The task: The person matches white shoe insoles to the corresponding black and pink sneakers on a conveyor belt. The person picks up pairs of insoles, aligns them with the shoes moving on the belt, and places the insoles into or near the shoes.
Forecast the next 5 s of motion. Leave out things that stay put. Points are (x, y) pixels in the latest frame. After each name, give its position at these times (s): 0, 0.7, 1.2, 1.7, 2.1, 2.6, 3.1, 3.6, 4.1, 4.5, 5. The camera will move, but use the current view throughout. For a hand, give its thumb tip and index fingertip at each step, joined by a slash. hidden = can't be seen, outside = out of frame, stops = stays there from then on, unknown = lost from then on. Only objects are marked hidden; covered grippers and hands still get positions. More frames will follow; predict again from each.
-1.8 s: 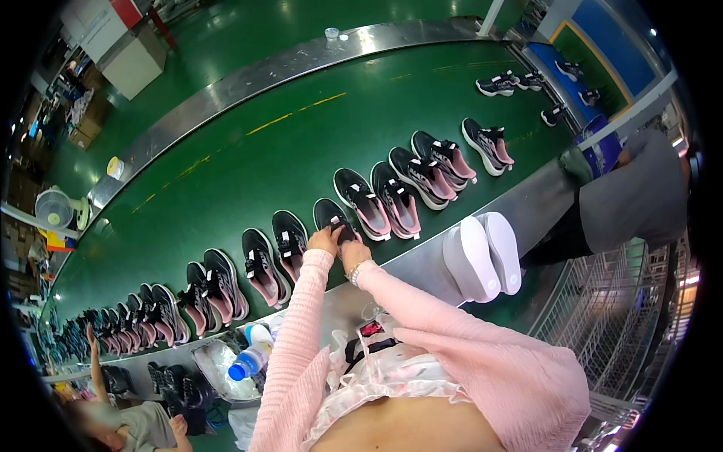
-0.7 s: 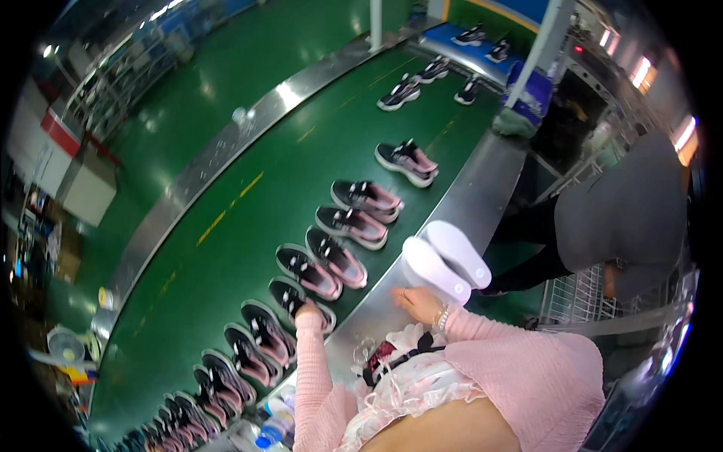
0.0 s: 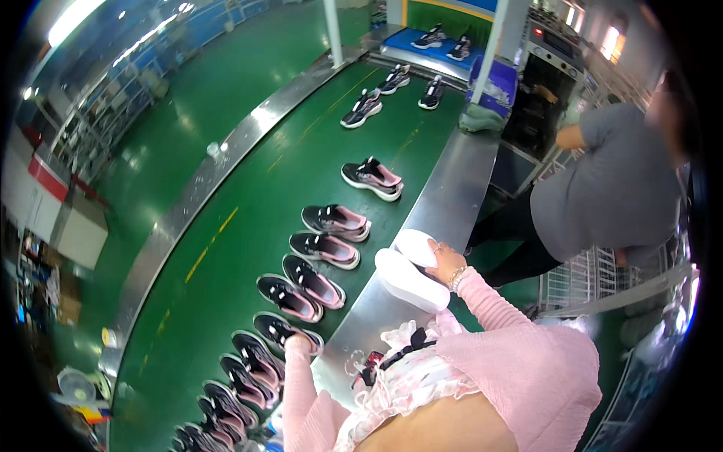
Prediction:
black and pink sneaker: (289, 297) (289, 297) (288, 295) (299, 303) (297, 301) (297, 303) (303, 309) (305, 312) (300, 313) stops
black and pink sneaker: (313, 281) (313, 281) (313, 281) (313, 281) (313, 281) (313, 281) (313, 279) (310, 273) (325, 267) stops
white insole: (426, 253) (357, 303) hidden hidden hidden hidden hidden hidden hidden hidden hidden
white insole: (411, 279) (411, 279) (411, 279) (411, 279) (411, 279) (411, 279) (411, 279) (411, 279) (411, 279) (422, 247) (411, 238)
left hand: (313, 336)/(303, 328) (284, 329)/(286, 327) (243, 435)/(248, 443) (250, 426)/(246, 423) (306, 302)/(295, 300) (295, 304)/(291, 304) (329, 313)/(323, 313) (330, 323)/(324, 319) (328, 329)/(325, 328) (294, 316)/(298, 317) (288, 315)/(287, 313)
right hand: (434, 270)/(440, 241) (355, 303)/(352, 299) (307, 300)/(310, 297) (312, 308)/(317, 308) (314, 314)/(319, 312) (325, 322)/(320, 314) (344, 298)/(341, 290) (343, 287)/(345, 277) (403, 257)/(403, 244) (437, 268)/(435, 237) (428, 251)/(419, 236)

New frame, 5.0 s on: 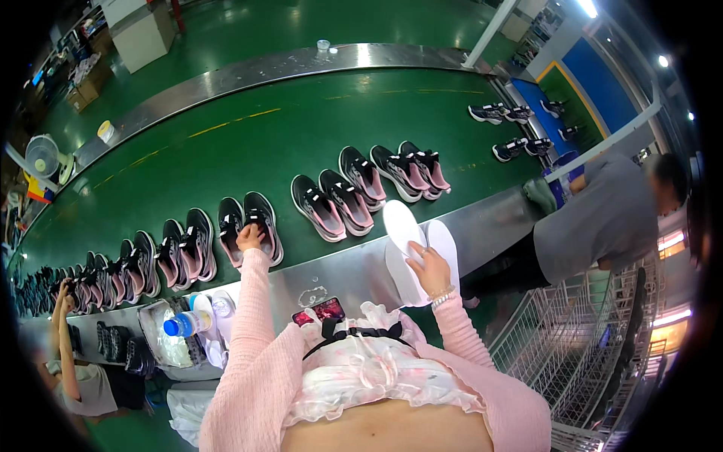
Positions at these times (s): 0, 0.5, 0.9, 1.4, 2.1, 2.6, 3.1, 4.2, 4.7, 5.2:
black and pink sneaker: (317, 208) (317, 208) (316, 204) (313, 207) (304, 206) (306, 218) (306, 218) (307, 204) (299, 205) (299, 205)
white insole: (408, 238) (330, 215) hidden hidden hidden hidden hidden hidden hidden hidden
white insole: (444, 251) (444, 251) (444, 251) (444, 251) (457, 246) (448, 246) (461, 244) (368, 220) hidden hidden
left hand: (254, 223)/(255, 222) (261, 237)/(256, 239) (149, 310)/(150, 317) (149, 333)/(140, 328) (327, 212)/(318, 219) (319, 234)/(313, 224) (323, 236)/(319, 230) (306, 210)/(305, 208) (341, 199)/(330, 194) (339, 210)/(332, 195)
right hand: (409, 261)/(413, 244) (344, 225)/(347, 223) (321, 218)/(327, 221) (312, 222)/(311, 216) (456, 256)/(449, 252) (446, 260)/(464, 244) (460, 262)/(481, 244) (360, 217)/(360, 221) (349, 220)/(352, 223) (342, 215)/(344, 217)

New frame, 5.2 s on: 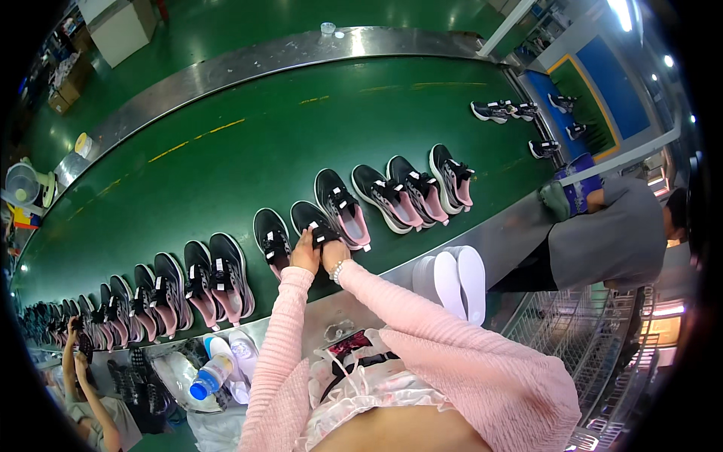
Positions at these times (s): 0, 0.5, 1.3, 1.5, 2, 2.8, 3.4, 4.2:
black and pink sneaker: (315, 228) (313, 231) (307, 234) (313, 231) (329, 237) (310, 246) (315, 254) (315, 254)
black and pink sneaker: (341, 209) (341, 209) (341, 209) (341, 209) (341, 209) (341, 209) (336, 209) (354, 231)
white insole: (472, 285) (472, 285) (472, 285) (472, 285) (472, 285) (483, 269) (487, 262) (431, 254)
left hand: (316, 246)/(307, 228) (308, 248)/(302, 226) (297, 252)/(295, 227) (303, 251)/(301, 227) (315, 247)/(308, 229) (315, 276)/(313, 274) (350, 259)/(346, 240) (352, 230)/(340, 223)
right hand: (321, 247)/(323, 248) (314, 247)/(315, 247) (303, 247)/(300, 239) (305, 247)/(302, 234) (350, 274)/(347, 262) (478, 284)/(497, 262) (485, 274)/(505, 255) (445, 276)/(445, 262)

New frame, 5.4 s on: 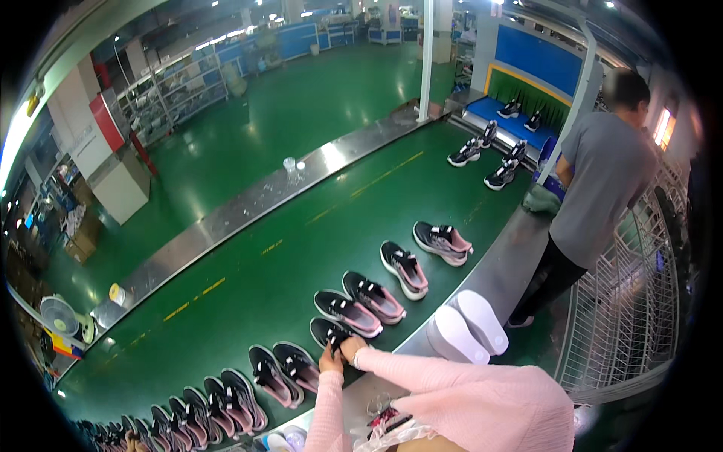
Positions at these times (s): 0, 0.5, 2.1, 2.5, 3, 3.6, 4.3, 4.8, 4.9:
black and pink sneaker: (348, 313) (348, 313) (348, 313) (348, 313) (348, 313) (348, 311) (367, 321) (377, 319) (384, 313)
white insole: (482, 321) (482, 321) (504, 304) (429, 310) (381, 315) hidden hidden hidden hidden
left hand: (352, 345)/(343, 335) (344, 347)/(337, 340) (342, 342)/(347, 342) (337, 335)/(341, 334) (341, 338)/(348, 337) (356, 358)/(355, 361) outside (404, 357)/(402, 346) (406, 352)/(403, 343)
right hand: (356, 349)/(359, 345) (343, 351)/(344, 347) (505, 319)/(519, 291) (448, 316)/(445, 316) (377, 313)/(379, 314) (360, 328)/(359, 323) (377, 339)/(373, 336) (391, 345)/(391, 346) (397, 343)/(396, 344)

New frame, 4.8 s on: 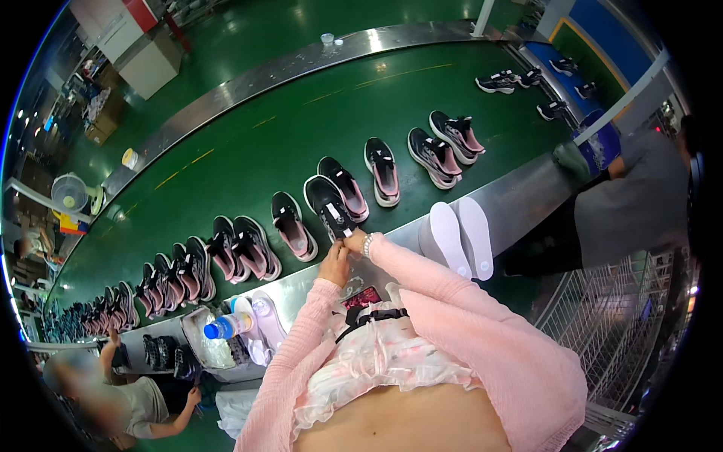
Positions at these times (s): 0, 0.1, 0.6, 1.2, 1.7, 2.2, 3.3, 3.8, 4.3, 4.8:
black and pink sneaker: (330, 209) (338, 206) (335, 211) (327, 218) (325, 215) (317, 223) (324, 215) (321, 211) (318, 211) (315, 218)
black and pink sneaker: (345, 188) (345, 188) (345, 188) (348, 188) (373, 187) (370, 185) (370, 185) (370, 185) (367, 184) (363, 191)
white insole: (450, 240) (450, 240) (450, 240) (450, 240) (450, 240) (450, 240) (473, 227) (403, 208) (393, 206) (383, 203)
left hand: (347, 258)/(348, 246) (351, 255)/(351, 243) (350, 257)/(345, 250) (345, 253)/(344, 251) (337, 231)/(334, 224) (331, 246)/(331, 241) (298, 212)/(304, 210) (312, 209)/(314, 209) (312, 216)/(312, 216) (316, 227)/(315, 231)
right hand: (342, 243)/(342, 244) (349, 242)/(348, 243) (351, 256)/(347, 250) (370, 220)/(365, 206) (390, 216)/(395, 212) (436, 233)/(436, 227) (471, 250)/(484, 222) (418, 226)/(416, 217) (377, 203)/(377, 205) (362, 205)/(363, 200)

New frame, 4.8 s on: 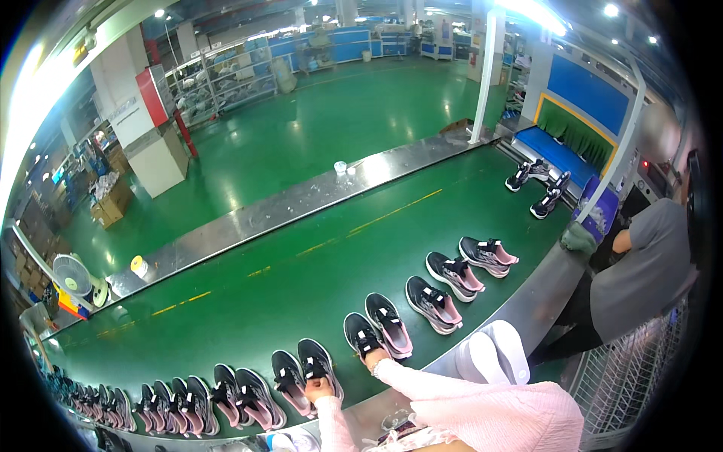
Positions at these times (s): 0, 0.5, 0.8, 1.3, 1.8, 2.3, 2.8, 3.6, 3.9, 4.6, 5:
black and pink sneaker: (366, 340) (371, 344) (371, 344) (371, 338) (360, 355) (370, 347) (367, 345) (365, 344) (364, 343) (371, 354) (371, 354)
white insole: (509, 351) (509, 351) (509, 351) (524, 338) (524, 332) (535, 336) (445, 355) (408, 339) hidden hidden hidden
left hand: (322, 378)/(321, 381) outside outside (378, 353)/(377, 349) (372, 374)/(371, 370) (378, 364)/(373, 361) (354, 344)/(360, 342) (365, 350)/(368, 348) (367, 351)/(369, 349) outside outside
right hand: (366, 352)/(367, 347) (407, 383)/(402, 380) (454, 364)/(446, 365) (514, 340)/(523, 323) (510, 358)/(526, 328) (527, 356)/(540, 331) (442, 350)/(438, 351) (405, 332)/(407, 337) (391, 329)/(396, 333) (397, 328)/(396, 322) (392, 328)/(394, 323)

